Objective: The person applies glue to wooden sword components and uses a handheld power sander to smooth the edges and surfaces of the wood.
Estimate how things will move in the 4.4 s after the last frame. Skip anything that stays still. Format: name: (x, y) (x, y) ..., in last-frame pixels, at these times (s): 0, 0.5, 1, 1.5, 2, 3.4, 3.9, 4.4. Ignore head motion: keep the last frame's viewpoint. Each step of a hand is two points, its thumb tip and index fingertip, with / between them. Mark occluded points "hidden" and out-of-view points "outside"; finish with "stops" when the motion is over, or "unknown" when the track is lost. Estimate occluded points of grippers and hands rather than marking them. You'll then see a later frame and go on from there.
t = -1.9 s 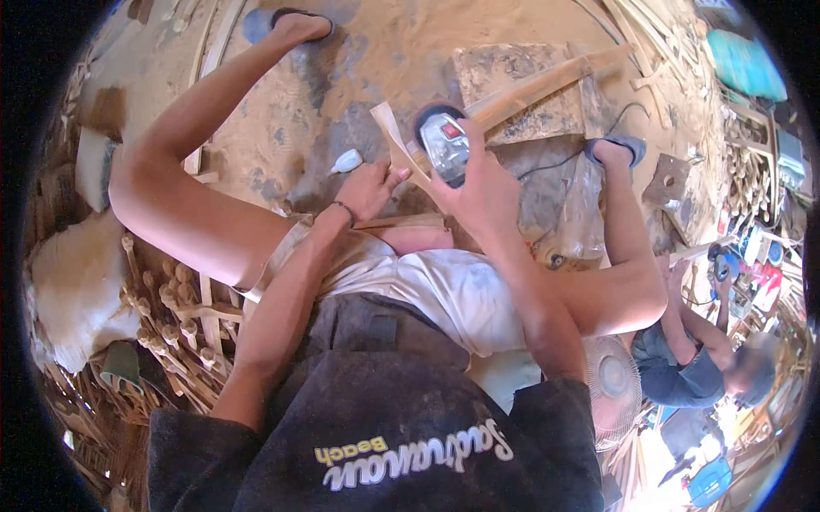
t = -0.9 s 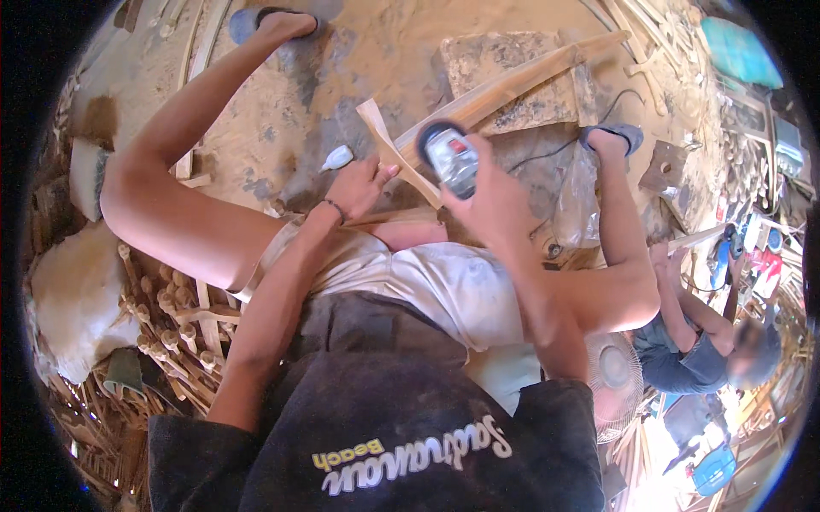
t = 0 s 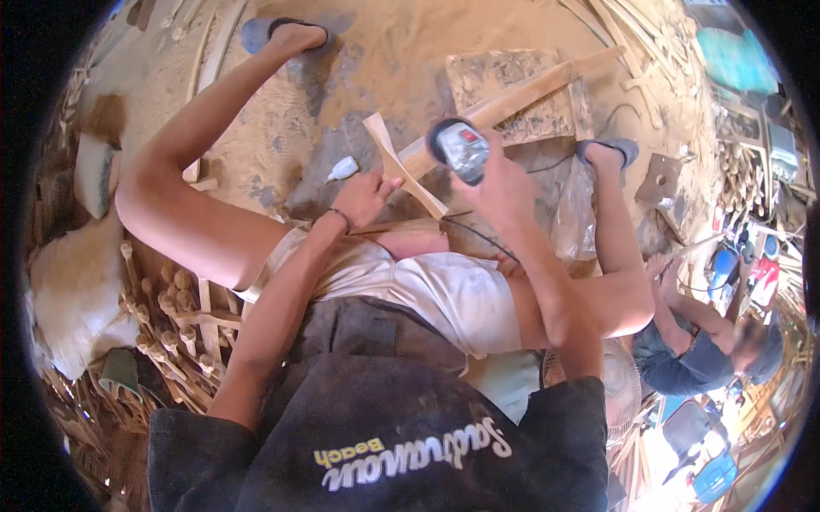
wooden sword: (482, 115) (481, 118) (473, 120) (458, 125) (471, 129) (453, 120) (441, 123) (445, 133)
handheld power sander (angle grinder): (463, 151) (466, 146) (550, 92) (512, 115) (537, 118) (585, 107) (516, 121) (600, 119)
left hand: (397, 181)/(381, 186) (396, 182)/(384, 183) (395, 184)/(384, 181) (395, 168)/(378, 189) (389, 177)/(374, 196) (336, 172)/(319, 196) (325, 167)/(304, 197) (317, 185)/(292, 203)
right hand: (457, 177)/(487, 139) (465, 172)/(497, 142) (537, 106)/(576, 102) (509, 133)/(547, 118) (528, 131)/(565, 124) (570, 115)/(605, 124) (514, 140)/(552, 130) (585, 125)/(616, 138)

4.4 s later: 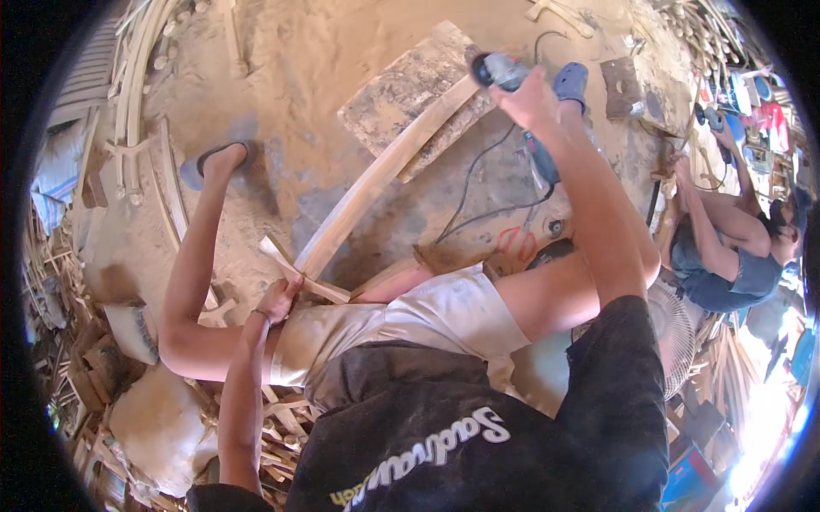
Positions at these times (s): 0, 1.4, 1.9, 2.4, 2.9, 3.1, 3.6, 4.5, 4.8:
wooden sword: (383, 170) (403, 150) (400, 157) (402, 159) (399, 159) (392, 163) (403, 148) (403, 159) (396, 155)
handheld power sander (angle grinder): (505, 73) (393, 212) (383, 227) (361, 218) (390, 221) (418, 179) (382, 191) (474, 83) (380, 201)
left hand: (301, 276)/(293, 295) (347, 238)/(350, 257) (351, 238)/(352, 255) (354, 239)/(354, 252) (352, 239)/(352, 253) (353, 241)/(352, 253) (351, 242)/(349, 255) (357, 255)/(348, 253) (349, 258)/(340, 254)
right hand: (493, 89)/(534, 79) (405, 240)/(400, 183) (400, 254)/(389, 200) (370, 243)/(366, 190) (401, 243)/(401, 195) (416, 206)/(427, 159) (388, 215)/(394, 166) (464, 105)/(495, 86) (397, 221)/(410, 175)

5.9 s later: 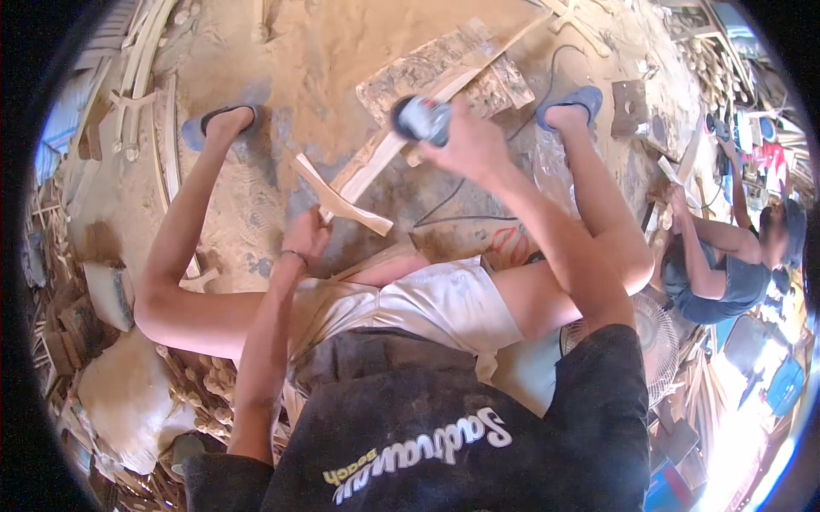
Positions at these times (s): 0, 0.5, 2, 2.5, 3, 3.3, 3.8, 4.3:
wooden sword: (391, 141) (386, 151) (379, 148) (348, 166) (372, 145) (367, 149) (372, 147) (384, 129)
handheld power sander (angle grinder): (424, 122) (482, 83) (533, 69) (390, 151) (520, 76) (553, 65) (504, 89) (339, 187)
left hand: (326, 228)/(322, 219) (302, 254)/(299, 244) (288, 243)/(277, 261) (267, 247)/(255, 269) (265, 249)/(251, 268) (265, 251)/(252, 268) (310, 209)/(303, 202) (316, 204)/(302, 194)
right hand: (428, 145)/(460, 111) (476, 99)/(515, 80) (519, 82)/(563, 79) (402, 171)/(431, 129) (510, 92)/(548, 86) (545, 72)/(576, 75) (487, 108)/(523, 69) (349, 223)/(349, 168)

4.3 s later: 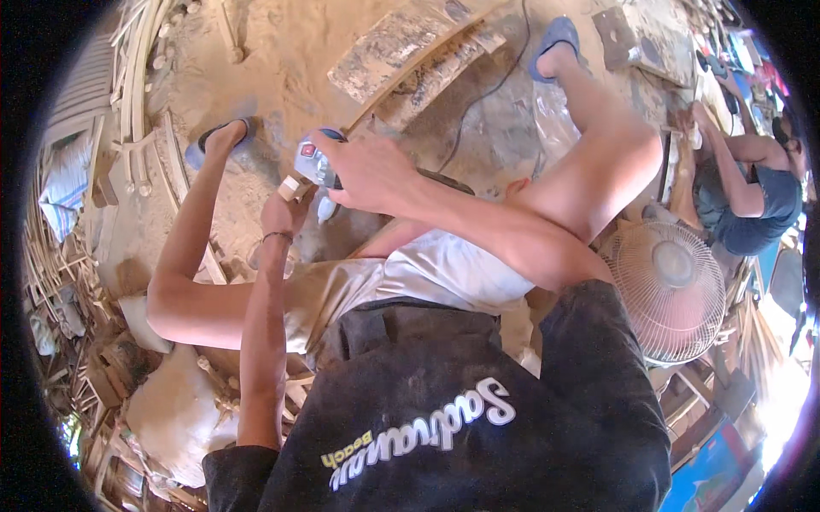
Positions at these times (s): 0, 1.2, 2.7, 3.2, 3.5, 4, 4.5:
wooden sword: (368, 106) (357, 120) (340, 135) (321, 149) (328, 142) (328, 139) (341, 131)
handheld power sander (angle grinder): (319, 160) (435, 61) (517, 26) (358, 120) (471, 45) (448, 59) (519, 31)
left hand: (316, 189)/(303, 184) (311, 196)/(302, 191) (269, 227)/(263, 215) (250, 245)/(245, 235) (252, 238)/(245, 228) (244, 211)/(238, 201) (246, 202)/(238, 193)
right hand: (336, 192)/(324, 141) (431, 84)/(454, 42) (500, 42)/(538, 22) (376, 144)/(388, 99) (469, 66)/(502, 36) (453, 74)/(481, 43) (508, 38)/(541, 26)

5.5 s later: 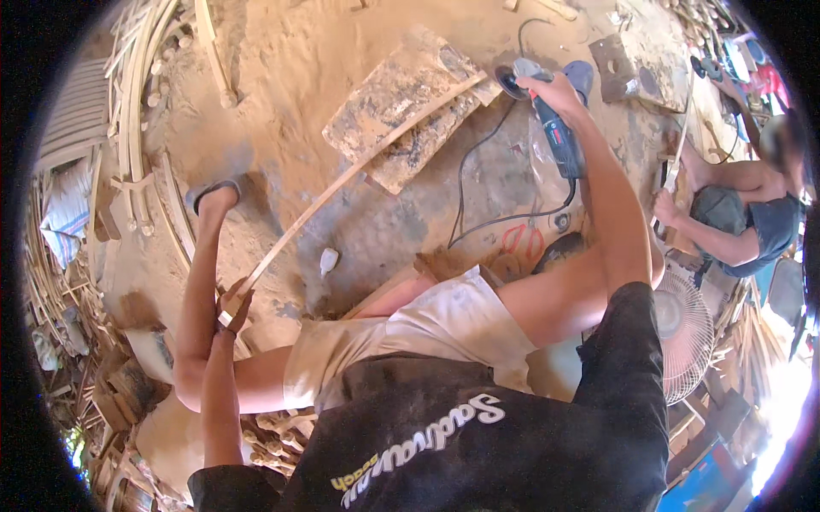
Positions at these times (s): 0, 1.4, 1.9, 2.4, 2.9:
wooden sword: (343, 178) (369, 143) (356, 148) (340, 180) (357, 162)
handheld power sander (angle grinder): (533, 82) (320, 221) (307, 228) (368, 181) (456, 106)
left hand: (253, 292)/(243, 280) (304, 226)/(301, 221) (300, 230)/(296, 223) (306, 235)/(305, 229) (312, 234)/(306, 229)
right hand: (519, 83)/(534, 95) (336, 253)/(327, 203) (327, 256)/(322, 206) (377, 209)/(388, 158) (448, 129)/(478, 90)

